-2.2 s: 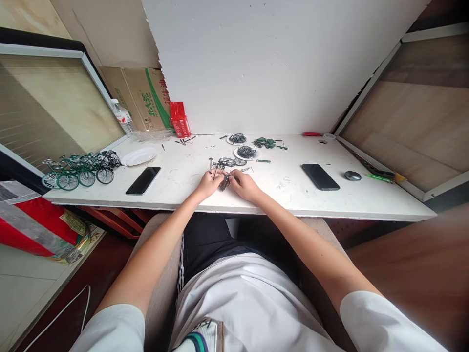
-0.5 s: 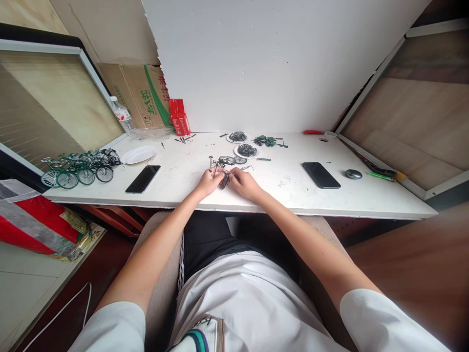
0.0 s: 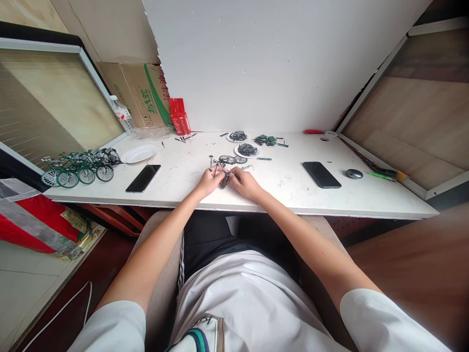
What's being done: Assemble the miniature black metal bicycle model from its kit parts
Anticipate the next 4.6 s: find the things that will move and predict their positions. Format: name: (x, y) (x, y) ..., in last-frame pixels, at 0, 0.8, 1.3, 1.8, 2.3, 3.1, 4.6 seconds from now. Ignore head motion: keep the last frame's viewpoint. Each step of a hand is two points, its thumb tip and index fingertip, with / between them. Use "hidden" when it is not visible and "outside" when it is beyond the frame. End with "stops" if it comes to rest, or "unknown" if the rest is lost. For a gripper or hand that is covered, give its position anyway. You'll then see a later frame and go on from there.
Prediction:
right hand: (230, 175)/(229, 178) (231, 174)/(230, 178) (230, 174)/(231, 179) (230, 175)/(230, 178) (229, 176)/(232, 179) (229, 174)/(230, 179) (245, 164)/(243, 169)

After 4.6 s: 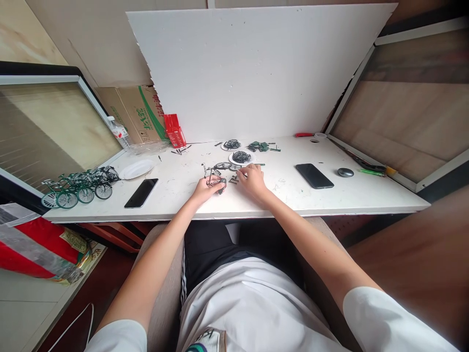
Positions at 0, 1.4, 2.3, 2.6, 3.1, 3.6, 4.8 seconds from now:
small thin screwdriver: (243, 174) (235, 179) (233, 182) (233, 183) (233, 183) (232, 183) hidden
right hand: (239, 171)/(238, 176) (241, 180)/(233, 180) (236, 177)/(231, 178) (235, 178)/(232, 179) (235, 181)/(232, 182) (235, 182)/(232, 182) unknown

